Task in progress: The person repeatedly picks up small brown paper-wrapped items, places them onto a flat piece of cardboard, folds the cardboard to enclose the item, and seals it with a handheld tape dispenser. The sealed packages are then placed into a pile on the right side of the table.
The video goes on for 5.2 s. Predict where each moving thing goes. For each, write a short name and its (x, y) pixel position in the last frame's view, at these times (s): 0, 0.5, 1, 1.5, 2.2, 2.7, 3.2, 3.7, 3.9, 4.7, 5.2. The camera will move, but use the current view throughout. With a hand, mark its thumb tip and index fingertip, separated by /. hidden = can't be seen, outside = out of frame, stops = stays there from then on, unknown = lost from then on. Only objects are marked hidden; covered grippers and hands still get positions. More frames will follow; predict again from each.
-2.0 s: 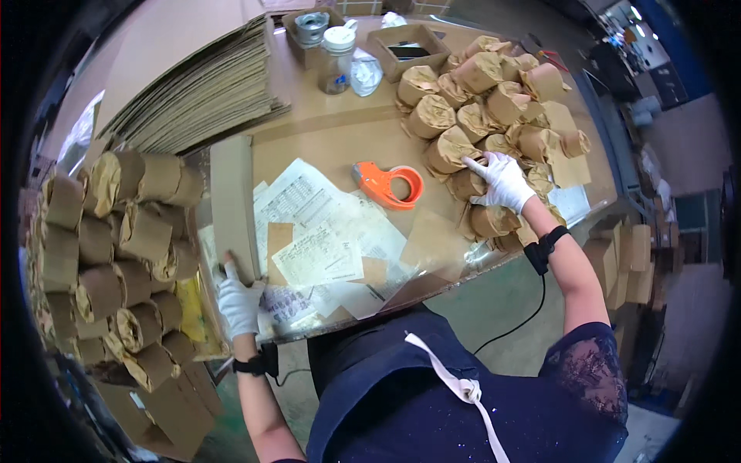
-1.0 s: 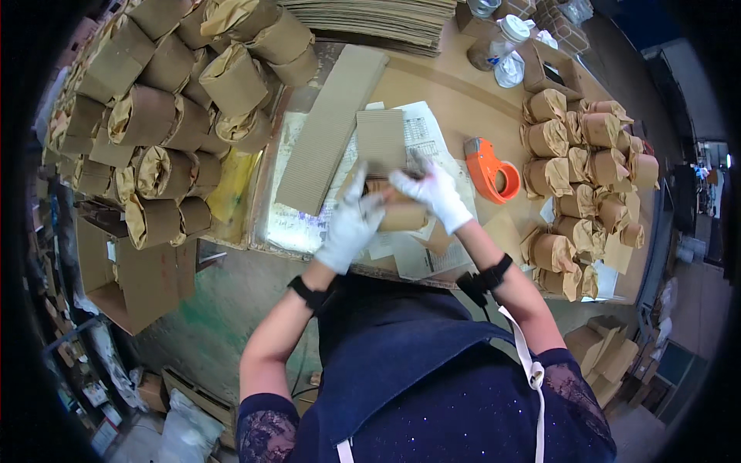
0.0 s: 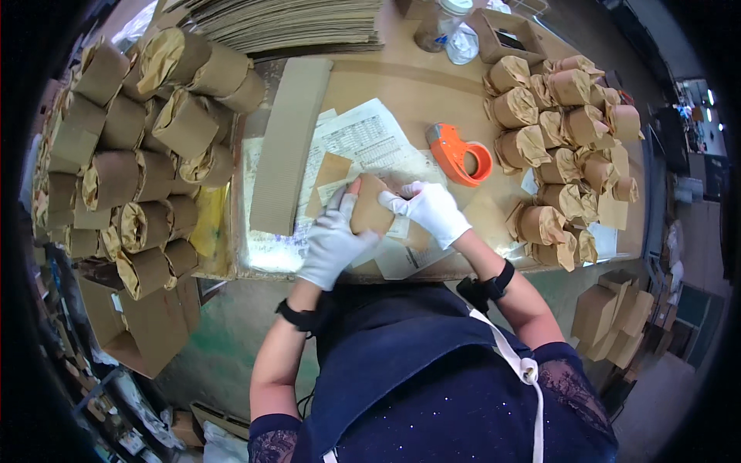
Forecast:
orange tape dispenser: (461, 156) (442, 213) (403, 234) (398, 228) (446, 194) (463, 169) stops
brown paper-wrapped item: (373, 205) (377, 205) (363, 191) (357, 179) (334, 249) (217, 214) (199, 208) stops
brown paper-wrapped item: (540, 223) (540, 223) (540, 223) (540, 223) (540, 223) (537, 227) (525, 227) (477, 230) (406, 222) (458, 223) (397, 225)
corrugated cardboard strip: (373, 205) (377, 205) (363, 191) (357, 179) (330, 249) (222, 212) (211, 205) stops
corrugated cardboard strip: hidden hidden hidden hidden hidden hidden (294, 131) (367, 196) (371, 187) (347, 149) (331, 163)
left hand: (379, 233)/(355, 181) (382, 236)/(361, 184) (361, 221)/(356, 159) (354, 180)/(353, 155) (356, 266)/(340, 229) (222, 218)/(195, 190) (302, 217)/(273, 178) (385, 274)/(362, 249) (384, 283)/(366, 254) (338, 221)/(324, 180) (370, 282)/(383, 266)
right hand: (390, 192)/(411, 197) (448, 214)/(442, 221) (409, 236)/(422, 249) (402, 220)/(415, 244) (439, 200)/(460, 213) (549, 209)/(562, 201) (528, 235)/(540, 204) (491, 219)/(498, 192) (428, 204)/(434, 183) (476, 214)/(474, 202) (412, 203)/(405, 199)

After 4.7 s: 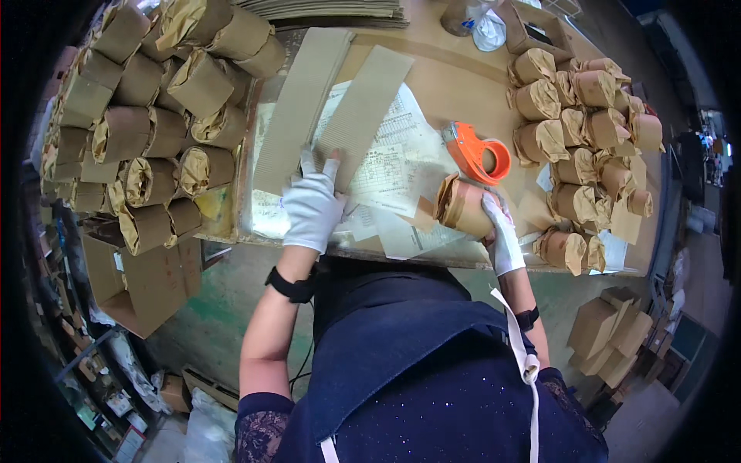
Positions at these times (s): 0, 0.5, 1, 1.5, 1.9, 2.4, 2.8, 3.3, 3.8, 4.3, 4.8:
orange tape dispenser: (477, 154) (477, 154) (477, 154) (477, 154) (477, 154) (477, 154) (472, 165) (441, 214) (497, 162) (510, 153) (492, 137)
brown paper-wrapped item: (467, 206) (405, 199) (388, 160) (397, 168) (401, 176) (408, 175) (412, 184) (399, 166) (321, 198) (108, 193) (110, 203)
corrugated cardboard strip: (361, 122) (344, 135) stops
corrugated cardboard strip: hidden (385, 162) (386, 152) (398, 169) (401, 177) (408, 175) (412, 185) (398, 166) (322, 210) (114, 192) (114, 202)
left hand: (346, 193)/(336, 151) (372, 259)/(387, 244) (377, 150)/(372, 137) (392, 178)/(376, 141) (397, 203)/(385, 150) (402, 207)/(393, 153) (405, 214)/(400, 157) (393, 196)/(395, 135) (343, 218)/(301, 186) (125, 191)/(94, 206) (295, 172)/(269, 140)
right hand: (487, 201)/(486, 190) (422, 181)/(415, 178) (409, 125)/(399, 129) (396, 155)/(406, 173) (431, 171)/(432, 190) (416, 179)/(439, 191) (472, 176)/(478, 179) (443, 214)/(452, 233) (492, 176)/(507, 183) (498, 167)/(517, 167) (503, 192)/(515, 183)

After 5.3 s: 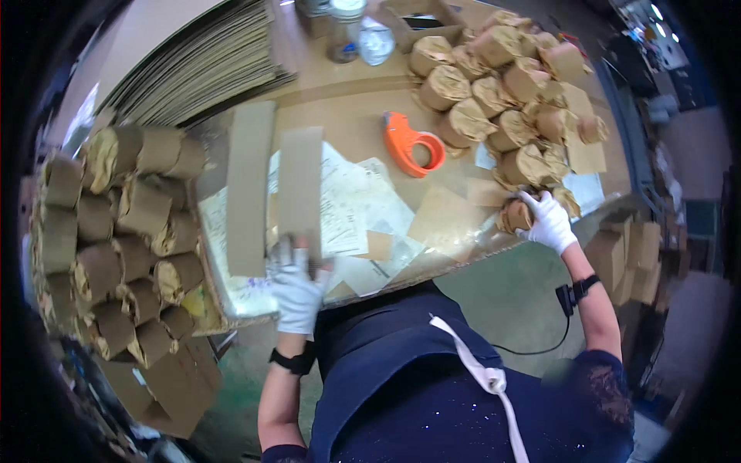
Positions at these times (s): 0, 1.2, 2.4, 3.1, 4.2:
orange tape dispenser: (413, 145) (413, 145) (397, 181) (375, 245) (410, 165)
brown paper-wrapped item: (518, 214) (323, 213) (346, 229) (330, 217) (191, 247)
corrugated cardboard strip: (301, 199) (320, 207) (346, 229) (331, 217) (200, 245)
left hand: (318, 264)/(295, 238) (308, 216)/(285, 203) (360, 256)/(320, 210) (342, 237)/(312, 196) (206, 265)/(158, 232)
right hand: (521, 230)/(524, 193) (317, 184)/(318, 180) (402, 186)/(408, 194) (368, 239)/(393, 250) (230, 197)/(232, 180)

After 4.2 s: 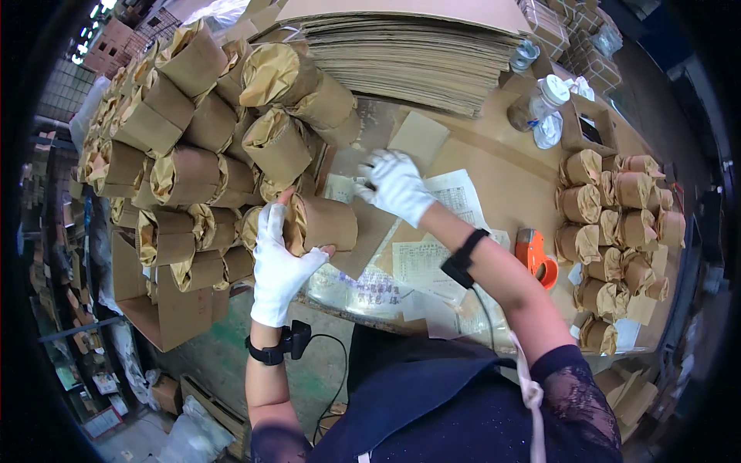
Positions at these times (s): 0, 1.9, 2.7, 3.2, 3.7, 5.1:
brown paper-wrapped item: (321, 225) (370, 134) stops
brown paper-wrapped item: (577, 242) (577, 242) (571, 240) (551, 284) (464, 282) (483, 285)
stack of corrugated cardboard strips: (388, 197) (443, 249) (433, 218) (415, 236) stops
corrugated cardboard strip: (326, 225) (372, 145) stops
corrugated cardboard strip: hidden hidden (433, 218) (452, 272) (468, 251) (482, 285)
left hand: (327, 249)/(292, 189) (394, 260)/(395, 229) (402, 288)/(399, 243) (439, 331)/(440, 320) (455, 282)/(456, 253) (470, 308)/(475, 262)
right hand: (366, 190)/(375, 176) (452, 236)/(456, 229) (565, 247)/(578, 215) (562, 282)/(569, 260) (477, 248)/(492, 239) (516, 271)/(534, 277)

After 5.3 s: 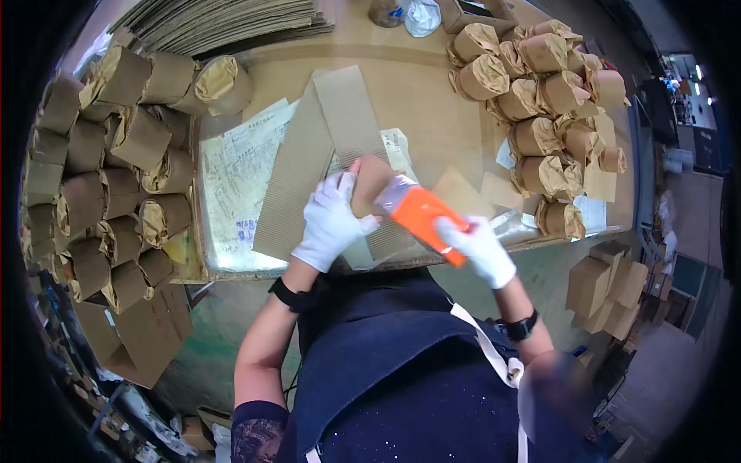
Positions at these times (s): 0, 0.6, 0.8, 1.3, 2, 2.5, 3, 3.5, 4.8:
orange tape dispenser: (421, 215) (413, 234) (432, 186) (437, 105) (438, 104) (441, 112) (441, 112) (441, 112) (451, 131)
brown paper-wrapped item: (370, 183) (377, 185) (331, 236) (277, 233) (132, 195) stops
brown paper-wrapped item: (538, 175) (538, 175) (538, 175) (538, 175) (538, 175) (538, 175) (446, 202) (395, 170) (421, 189)
corrugated cardboard strip: (370, 183) (377, 185) (333, 227) (281, 232) (144, 192) stops
corrugated cardboard strip: (355, 139) (355, 139) (355, 139) (355, 139) (355, 139) (388, 188) (398, 188) (389, 156) (422, 189)
left hand: (371, 218)/(357, 160) (379, 207)/(365, 159) (345, 264)/(329, 225) (285, 251)/(242, 201) (310, 242)/(312, 209) (365, 263)/(386, 247) (404, 263)/(413, 250) (381, 163)/(357, 139) (423, 218)/(401, 166)
right hand: (434, 223)/(434, 237) (410, 233)/(426, 247) (430, 189)/(447, 200) (424, 118)/(448, 123) (425, 119)/(442, 123) (531, 180)/(542, 156) (453, 193)/(449, 166) (405, 118)/(395, 124) (448, 141)/(453, 149)

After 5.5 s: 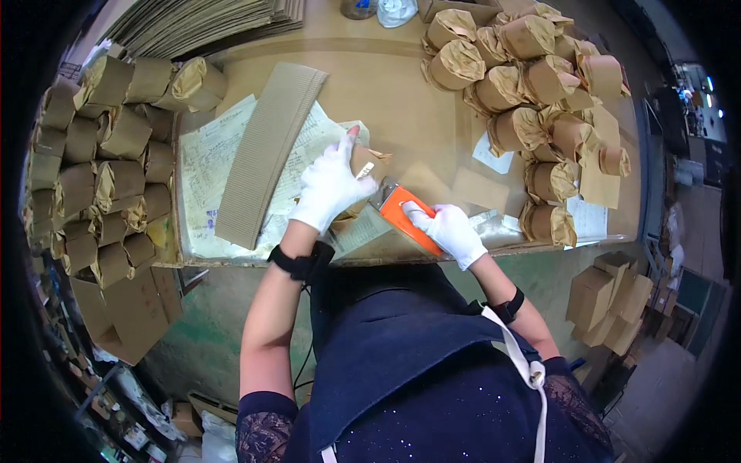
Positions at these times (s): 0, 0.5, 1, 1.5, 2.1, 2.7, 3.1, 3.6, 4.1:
orange tape dispenser: (408, 216) (440, 162) (447, 162) stops
brown paper-wrapped item: (366, 168) (340, 219) (176, 127) stops
brown paper-wrapped item: (575, 137) (575, 137) (572, 123) (583, 140) (365, 203) (352, 177) (357, 191) (372, 197) (366, 196)
stack of corrugated cardboard strips: (267, 154) (267, 154) (267, 154) (281, 133) (268, 155) stops
corrugated cardboard strip: (366, 168) (338, 219) (186, 130) stops
corrugated cardboard strip: hidden hidden (265, 157) (275, 132) (341, 177) (350, 169) (358, 191) (373, 205) (366, 203)
left hand: (371, 186)/(354, 138) (345, 242)/(332, 191) (186, 129)/(161, 111) (268, 214)/(246, 170) (355, 269)/(365, 252) (337, 170)/(317, 148) (337, 187)/(331, 164) (368, 236)/(350, 172) (369, 225)/(348, 173)
right hand: (405, 217)/(425, 229) (477, 156)/(487, 153) (566, 122)/(593, 110) (581, 134)/(600, 131) (387, 185)/(391, 168) (350, 146)/(353, 138) (345, 160)/(372, 163) (402, 183)/(428, 188) (369, 187)/(392, 189)

